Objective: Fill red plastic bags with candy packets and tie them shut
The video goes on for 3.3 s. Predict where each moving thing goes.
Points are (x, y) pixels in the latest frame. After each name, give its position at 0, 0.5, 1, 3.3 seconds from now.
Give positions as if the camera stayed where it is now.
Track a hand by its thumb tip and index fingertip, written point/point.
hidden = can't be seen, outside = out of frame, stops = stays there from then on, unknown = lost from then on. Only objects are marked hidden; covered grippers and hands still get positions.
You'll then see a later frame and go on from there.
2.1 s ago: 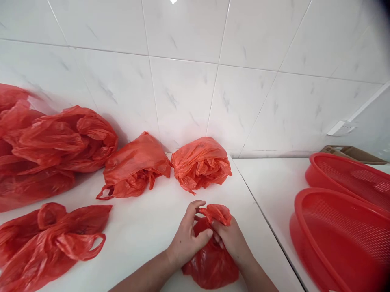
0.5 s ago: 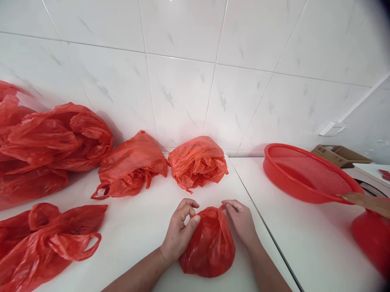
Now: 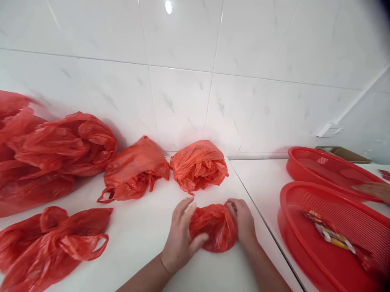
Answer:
red plastic bag: (213, 227) (149, 241) (113, 229) (113, 229)
left hand: (207, 233)/(198, 206) (140, 240)/(150, 223) (145, 229)/(150, 211) (199, 169)/(201, 161)
right hand: (229, 205)/(226, 203) (206, 219)/(203, 222) (204, 206)/(200, 198) (226, 275)/(210, 252)

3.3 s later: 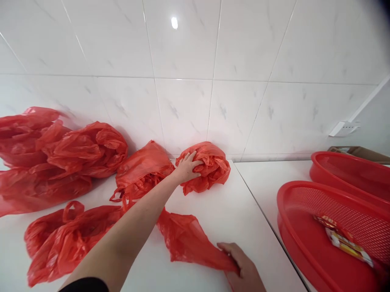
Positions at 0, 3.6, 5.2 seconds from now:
red plastic bag: (190, 239) (213, 252) (215, 252)
left hand: (201, 173)/(203, 164) (192, 213)/(189, 224) (195, 218)/(191, 228)
right hand: (227, 278)/(212, 254) (239, 274)/(222, 264) unknown

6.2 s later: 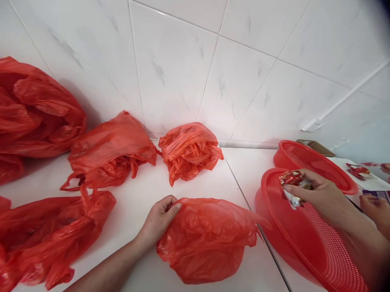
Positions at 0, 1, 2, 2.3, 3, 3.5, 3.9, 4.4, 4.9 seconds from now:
red plastic bag: (206, 239) (206, 239) (213, 213) (205, 204) (205, 229) (196, 236) (191, 250) (188, 247) (187, 252)
bunch of red and yellow candy packets: (294, 187) (201, 225) (193, 222) (197, 204) hidden hidden hidden hidden hidden
left hand: (182, 202)/(178, 213) (180, 202)/(184, 202) (79, 203)/(102, 169) (171, 241)/(173, 194) (183, 207)/(186, 201) (184, 210)/(183, 206) (195, 227)/(203, 218) (183, 210)/(185, 214) (198, 218)/(196, 211)
right hand: (283, 184)/(283, 181) (256, 250)/(256, 238) (288, 253)/(280, 210) (230, 226)/(236, 193) (236, 195)/(228, 183) (216, 198)/(215, 204) (206, 204)/(203, 222) (202, 216)/(193, 199) (189, 216)/(197, 232)

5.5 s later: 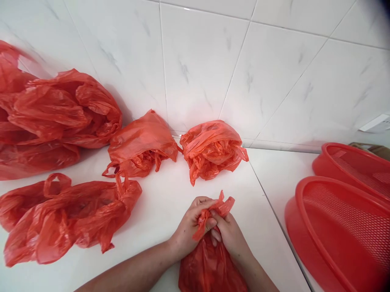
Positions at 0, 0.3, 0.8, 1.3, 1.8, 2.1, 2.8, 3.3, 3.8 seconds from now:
red plastic bag: (208, 260) (207, 257) (206, 254) (211, 256) (224, 242) (229, 237) (185, 256) (57, 237) (65, 209)
left hand: (216, 219)/(220, 204) (209, 209)/(214, 203) (205, 202)/(207, 206) (211, 219)/(219, 222) (208, 242)/(219, 239) (220, 262)/(229, 259) (193, 245)/(201, 220) (67, 229)/(86, 203) (169, 197)/(177, 185)
right hand: (211, 208)/(212, 225) (213, 210)/(207, 218) (209, 223)/(210, 215) (212, 220)/(205, 210) (241, 200)/(239, 193) (251, 197)/(248, 193) (218, 211)/(218, 205) (217, 212)/(215, 207) (208, 195)/(207, 184)

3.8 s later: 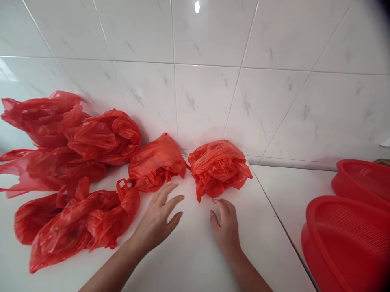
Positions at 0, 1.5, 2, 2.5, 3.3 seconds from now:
red plastic bag: hidden (233, 185) (236, 208) (239, 239) (231, 245)
left hand: (178, 210)/(185, 199) (215, 180)/(215, 162) (214, 179)/(213, 159) (246, 249)/(239, 200) (212, 231)/(212, 234)
right hand: (215, 212)/(214, 201) (244, 207)/(247, 215) unknown

